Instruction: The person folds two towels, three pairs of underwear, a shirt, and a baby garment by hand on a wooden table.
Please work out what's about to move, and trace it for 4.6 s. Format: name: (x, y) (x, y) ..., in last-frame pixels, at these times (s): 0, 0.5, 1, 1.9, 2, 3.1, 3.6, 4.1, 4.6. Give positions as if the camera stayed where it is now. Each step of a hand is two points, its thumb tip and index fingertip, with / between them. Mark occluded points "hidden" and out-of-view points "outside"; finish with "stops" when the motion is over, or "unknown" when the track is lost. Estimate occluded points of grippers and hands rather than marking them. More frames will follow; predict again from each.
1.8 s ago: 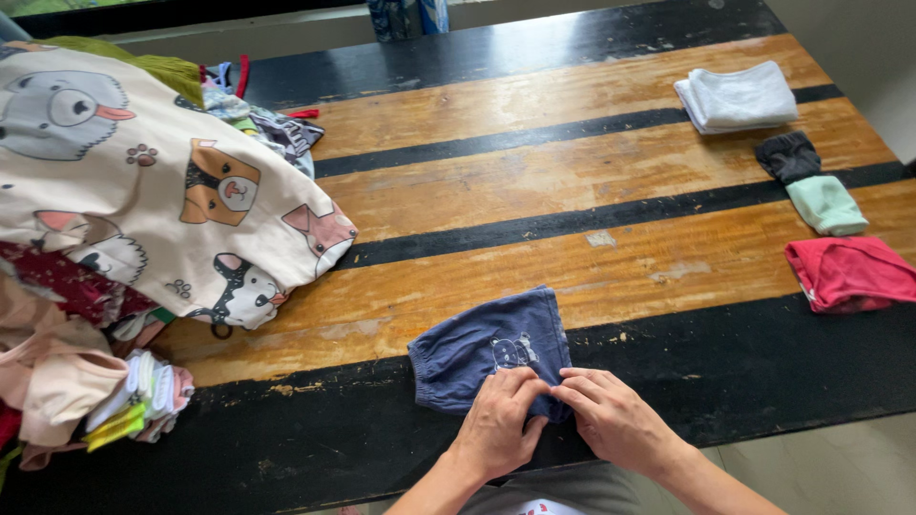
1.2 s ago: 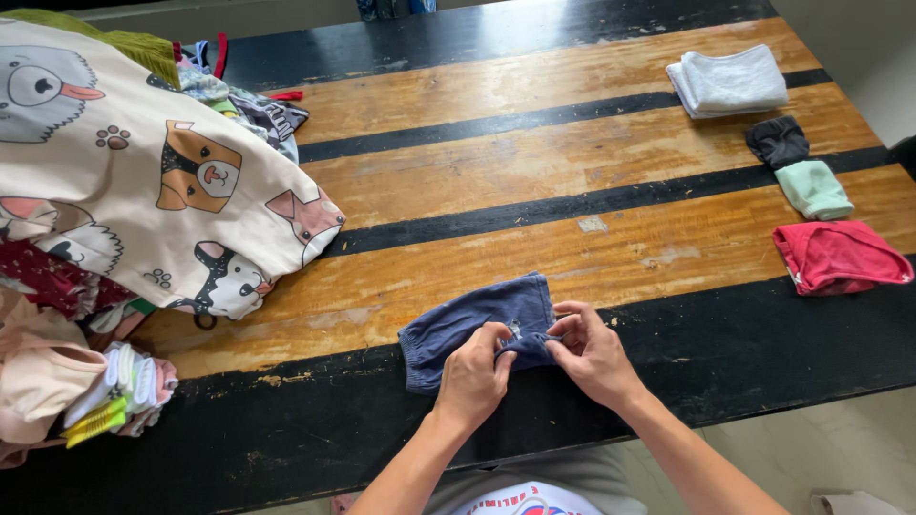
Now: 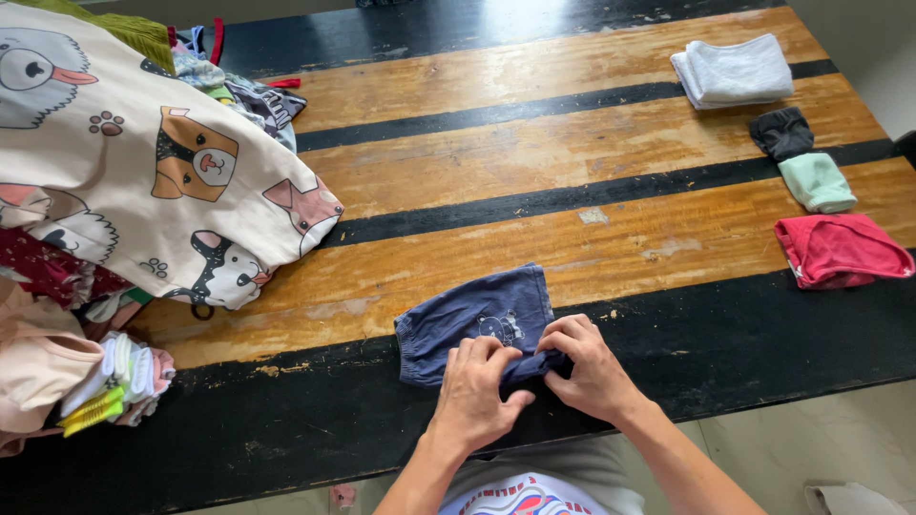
navy blue shorts: (475, 323) (476, 320) (470, 327) (519, 311) (522, 313) (501, 315) stops
left hand: (526, 399)/(518, 360) (499, 347)/(489, 342) (425, 340)/(390, 315) (534, 315)/(507, 284) (529, 324)/(514, 291) (483, 333)/(479, 314) stops
right hand: (550, 370)/(540, 350) (536, 336)/(542, 309) (488, 357)/(482, 326) (559, 303)/(547, 282) (566, 296)/(574, 280) (521, 308)/(543, 309) stops

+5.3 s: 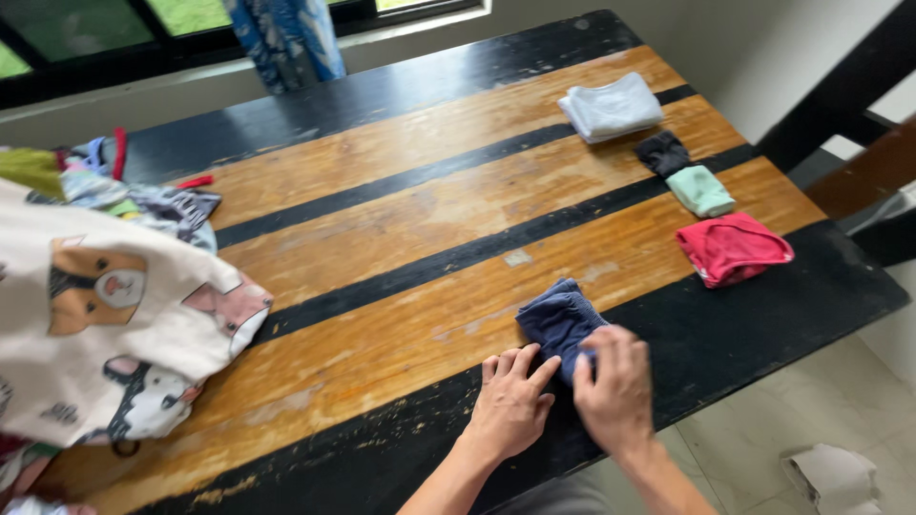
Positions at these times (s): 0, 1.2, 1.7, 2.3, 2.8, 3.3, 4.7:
navy blue shorts: (565, 326) (616, 179) stops
cream dog-print garment: (93, 315) (93, 315) (93, 315) outside (206, 394) (423, 378) (406, 387)
left hand: (548, 402)/(556, 359) (558, 348)/(563, 326) (321, 366)/(326, 349) (242, 326)/(245, 328) (491, 399)/(496, 377) (345, 405)/(319, 373) (293, 387)/(293, 361)
right hand: (582, 358)/(588, 341) (592, 221)/(611, 189) (406, 336)/(409, 320) (399, 329)/(395, 325) (518, 328)/(495, 333) (676, 308)/(703, 291) (519, 434)/(510, 421)

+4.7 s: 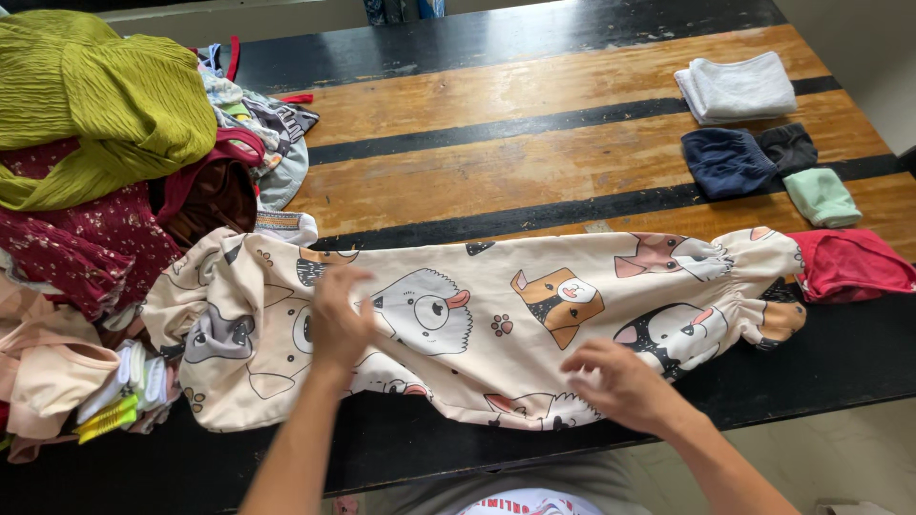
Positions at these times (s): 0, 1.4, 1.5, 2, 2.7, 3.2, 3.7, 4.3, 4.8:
cream dog-print garment: (465, 326) (459, 337) (459, 332) (420, 338) (422, 338) (495, 325) (442, 327) stops
left hand: (364, 300)/(368, 276) (532, 352)/(526, 306) (531, 349)/(526, 307) (516, 339)/(527, 298) (506, 353)/(509, 311) (524, 369)/(517, 319) (507, 363)/(500, 315) (559, 432)/(561, 406) (481, 371)/(484, 356)
right hand: (569, 395)/(562, 382) (776, 286)/(778, 275) (764, 285)/(773, 266) (647, 332)/(665, 313) (635, 316)/(670, 291) (751, 323)/(745, 281) (573, 335)/(573, 266) (577, 349)/(577, 310) (549, 318)/(562, 272)

